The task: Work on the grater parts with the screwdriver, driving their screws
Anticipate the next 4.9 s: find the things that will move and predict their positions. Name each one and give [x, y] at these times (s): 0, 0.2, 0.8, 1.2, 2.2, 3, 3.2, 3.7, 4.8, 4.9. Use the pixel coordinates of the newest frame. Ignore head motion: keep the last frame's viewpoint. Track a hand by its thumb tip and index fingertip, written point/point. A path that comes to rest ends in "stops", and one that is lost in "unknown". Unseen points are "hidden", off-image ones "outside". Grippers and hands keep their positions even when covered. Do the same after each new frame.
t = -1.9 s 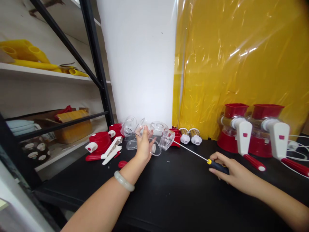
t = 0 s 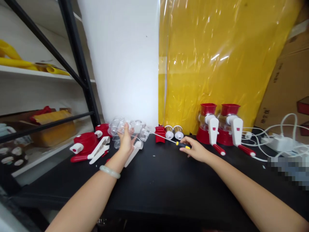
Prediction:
right hand: [180, 148]/[181, 146] [181, 150]/[180, 142] [182, 153]/[179, 146] [181, 147]/[184, 152] [178, 152]/[182, 150] [180, 149]/[179, 147] [180, 151]/[180, 148] [180, 147]/[179, 149] [181, 151]/[178, 146] [180, 152]/[180, 149]

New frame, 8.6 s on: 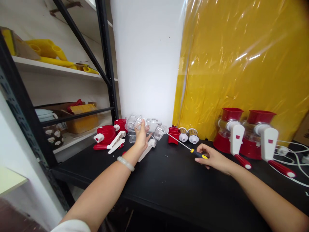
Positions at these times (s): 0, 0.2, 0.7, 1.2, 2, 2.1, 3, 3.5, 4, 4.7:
right hand: [195, 157]/[198, 154] [196, 153]/[194, 154] [194, 160]/[193, 150] [194, 161]/[195, 155] [195, 155]/[196, 148] [197, 150]/[196, 149] [195, 155]/[196, 155] [195, 156]/[198, 153] [194, 155]/[199, 154] [194, 158]/[195, 152]

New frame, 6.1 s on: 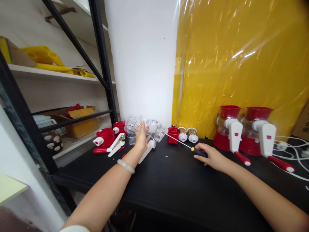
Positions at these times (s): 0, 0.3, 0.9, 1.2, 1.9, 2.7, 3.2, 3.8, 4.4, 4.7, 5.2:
right hand: [194, 156]/[196, 154] [196, 155]/[197, 152] [195, 157]/[202, 156] [196, 147]/[199, 154] [194, 154]/[195, 155] [193, 158]/[193, 154] [194, 153]/[195, 154] [194, 151]/[195, 154] [194, 151]/[195, 156] [192, 157]/[195, 155] [193, 157]/[192, 156]

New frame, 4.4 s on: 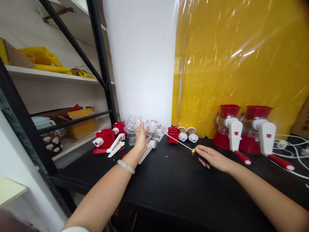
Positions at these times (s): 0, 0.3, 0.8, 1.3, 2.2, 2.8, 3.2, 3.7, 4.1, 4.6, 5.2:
black and yellow screwdriver: [188, 148] [186, 148] [186, 148] [188, 147] [189, 147] [192, 150] [193, 148] [192, 145] [190, 146] [189, 145] [189, 137]
clear plastic grater housing: [149, 131] [148, 131] [149, 131] [150, 131] [150, 130] [158, 133] [151, 129] [152, 131] [150, 131] [149, 132] [147, 130]
left hand: [141, 122]/[139, 123] [141, 122]/[139, 123] [141, 122]/[138, 124] [142, 122]/[140, 124] [145, 121]/[140, 123] [159, 127]/[147, 120] [148, 122]/[141, 121] [145, 121]/[146, 125] [144, 122]/[145, 124] [142, 122]/[144, 124] [139, 123]/[143, 126]
right hand: [194, 151]/[195, 156] [192, 157]/[195, 155] [193, 157]/[192, 156] [195, 155]/[192, 149] [197, 155]/[198, 153] [202, 156]/[201, 154] [204, 155]/[204, 153] [201, 153]/[202, 152] [196, 154]/[199, 153] [196, 154]/[197, 151] [203, 139]/[203, 140]

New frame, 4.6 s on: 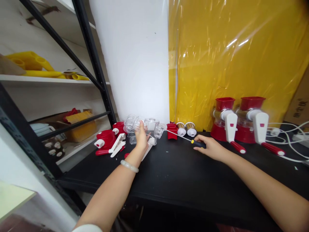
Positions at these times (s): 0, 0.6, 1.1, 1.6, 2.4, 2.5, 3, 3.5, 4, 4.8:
black and yellow screwdriver: [187, 139] [187, 132] [190, 124] [194, 131] [193, 132] [193, 132] [191, 132] [191, 132] [192, 132] [194, 133]
clear plastic grater housing: [148, 130] [146, 129] [153, 127] [155, 129] [154, 130] [154, 131] [153, 130] [154, 130] [155, 129] [156, 129]
right hand: [194, 147]/[196, 145] [201, 133]/[201, 134] [207, 118]/[211, 123] [210, 129]/[210, 132] [220, 125]/[211, 133] [216, 126]/[209, 135] [210, 128]/[208, 133] [207, 132]/[209, 131] [207, 131]/[211, 131] [213, 128]/[212, 130]

